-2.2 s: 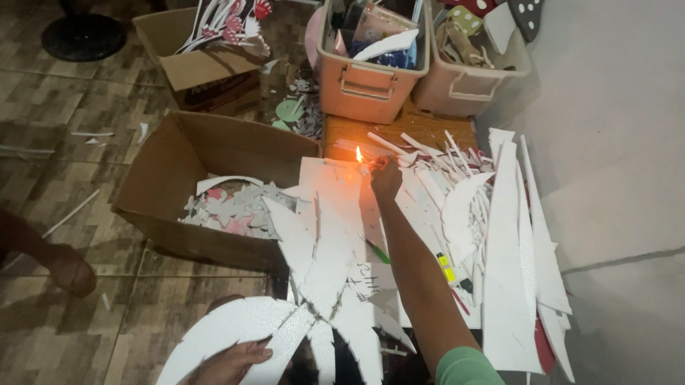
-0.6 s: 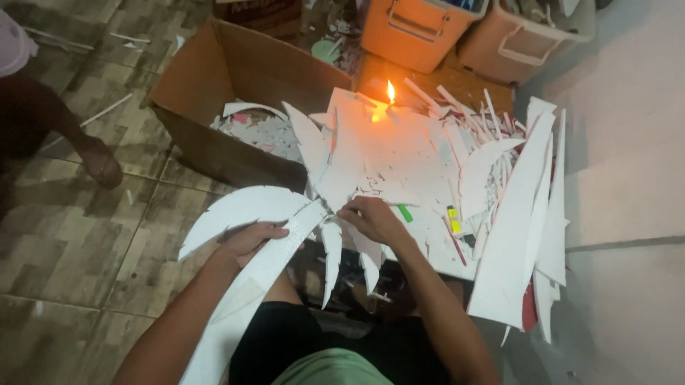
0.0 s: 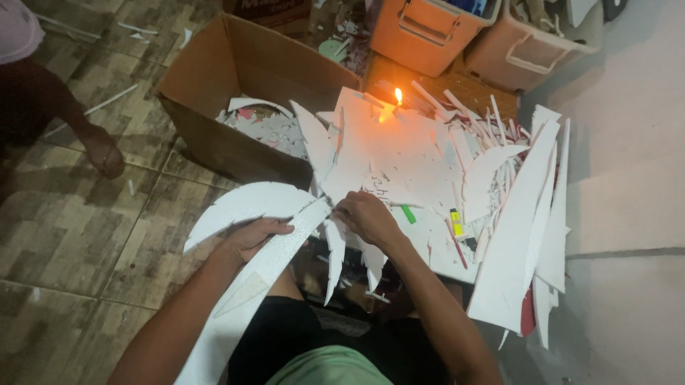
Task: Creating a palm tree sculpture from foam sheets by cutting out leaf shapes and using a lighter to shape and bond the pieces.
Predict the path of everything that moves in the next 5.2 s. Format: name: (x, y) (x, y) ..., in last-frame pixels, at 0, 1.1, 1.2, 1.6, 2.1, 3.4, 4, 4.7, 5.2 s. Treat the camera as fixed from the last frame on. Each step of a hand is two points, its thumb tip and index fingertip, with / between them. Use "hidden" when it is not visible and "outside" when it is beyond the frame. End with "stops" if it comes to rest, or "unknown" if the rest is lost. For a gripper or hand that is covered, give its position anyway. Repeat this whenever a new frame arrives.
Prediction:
short glue stick: (333, 210) (337, 211) (335, 210) (337, 207) (339, 214) (416, 106) (410, 103) stops
right hand: (338, 213)/(337, 210) (346, 215)/(342, 214) (343, 215)/(339, 213) (341, 210)/(342, 209) (342, 218)/(342, 218) (417, 105)/(418, 107) (418, 95)/(413, 111) (417, 94)/(414, 107) (414, 102)/(415, 107)

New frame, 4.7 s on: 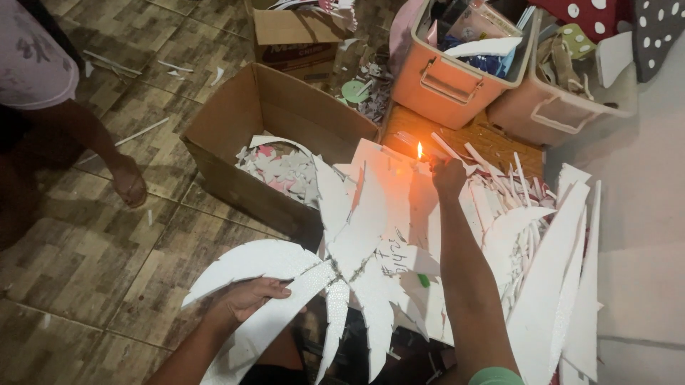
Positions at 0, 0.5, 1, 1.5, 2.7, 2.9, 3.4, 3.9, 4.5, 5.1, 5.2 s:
short glue stick: (428, 160) (429, 163) (438, 175) (462, 195) (360, 285) (358, 283) (351, 284) (351, 286) (350, 285) (344, 277) (343, 276)
right hand: (435, 157)/(432, 168) (433, 163)/(432, 167) (447, 181)/(445, 177) (471, 197)/(467, 200) (370, 285)/(367, 286) (365, 284)/(365, 292) (356, 286)/(357, 287) (361, 291)/(358, 291) (362, 287)/(361, 292) (354, 279)/(350, 272) (353, 276)/(349, 269)

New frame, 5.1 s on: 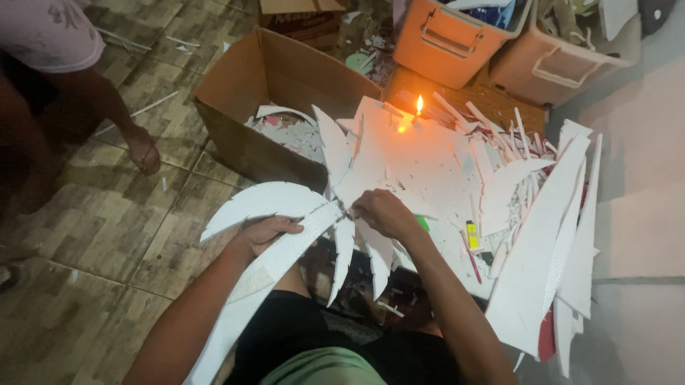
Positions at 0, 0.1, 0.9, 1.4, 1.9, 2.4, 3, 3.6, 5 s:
short glue stick: (349, 213) (349, 212) (380, 189) (377, 195) (429, 125) (427, 114) (427, 115) (380, 199) (380, 198)
right hand: (359, 213)/(354, 208) (358, 211)/(353, 207) (389, 187)/(389, 189) (386, 198)/(384, 196) (433, 126)/(435, 125) (435, 115)/(434, 122) (436, 115)/(435, 118) (391, 198)/(389, 195) (388, 203)/(385, 202)

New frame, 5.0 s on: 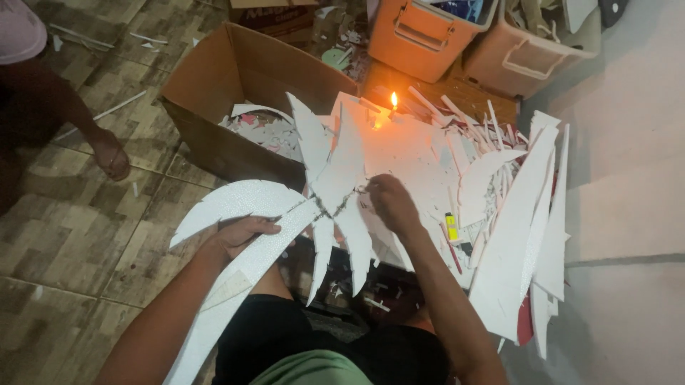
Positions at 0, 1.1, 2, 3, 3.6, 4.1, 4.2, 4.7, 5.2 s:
short glue stick: (363, 189) (408, 104) (407, 105) (366, 192) (359, 193) (358, 196) (358, 195) (353, 196) (350, 199)
right hand: (371, 194)/(368, 193) (415, 100)/(415, 103) (417, 106)/(418, 109) (375, 187)/(375, 192) (368, 189)/(373, 204) (364, 195)/(365, 197) (364, 194)/(364, 195) (359, 197)/(357, 195) (355, 199)/(355, 198)

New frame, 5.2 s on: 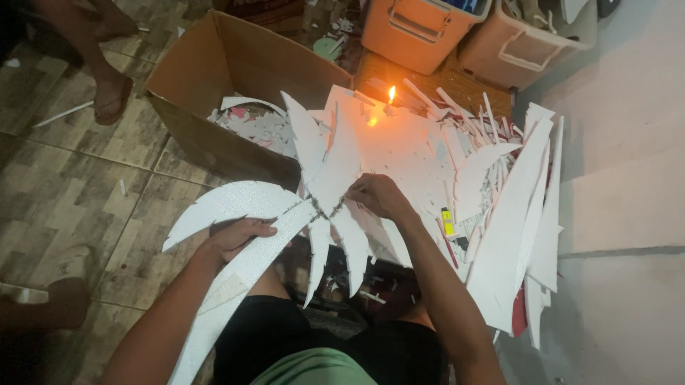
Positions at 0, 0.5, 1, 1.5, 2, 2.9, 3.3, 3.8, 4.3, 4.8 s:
white foam palm tree: (308, 207) (307, 208) (306, 202) (308, 207) (307, 205) (299, 197) (302, 188) (330, 202) (327, 190) (321, 179)
left hand: (274, 230)/(284, 227) (273, 229)/(284, 229) (271, 227)/(283, 228) (273, 227)/(284, 227) (274, 226)/(283, 226) (270, 222)/(274, 223) (273, 225)/(271, 211) (301, 249)/(314, 213) (312, 229)/(322, 202) (312, 219)/(295, 191)
right hand: (350, 196)/(351, 194) (349, 186)/(361, 196) (347, 183)/(357, 185) (347, 200)/(350, 198) (343, 182)/(345, 193) (434, 183)/(439, 182) (437, 195)/(452, 187) (393, 242)/(400, 217) (356, 244)/(349, 214) (362, 217)/(359, 204)

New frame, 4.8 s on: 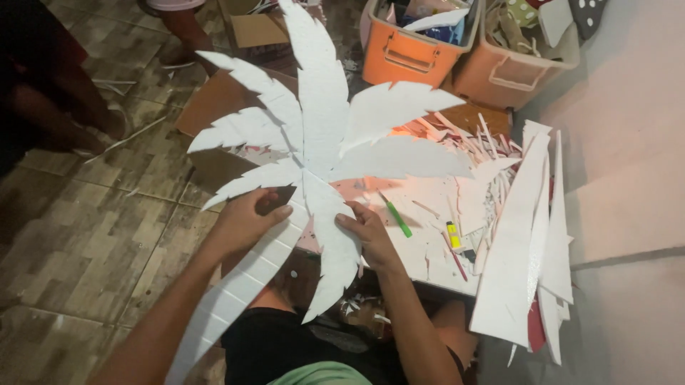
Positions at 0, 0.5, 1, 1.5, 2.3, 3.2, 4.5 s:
white foam palm tree: (300, 184) (311, 187) (338, 196) (355, 193) (347, 210) (336, 203) (329, 205)
left hand: (289, 217)/(277, 197) (314, 203)/(310, 204) (337, 224)/(327, 211) (299, 251)/(302, 243) (269, 285)/(274, 264) (267, 263)/(280, 261) (268, 264)/(281, 269)
right hand: (339, 218)/(338, 209) (344, 225)/(345, 219) (364, 225)/(366, 218) (384, 219)/(382, 214) (373, 238)/(373, 230) (367, 231)/(362, 223) (359, 229)/(353, 220)

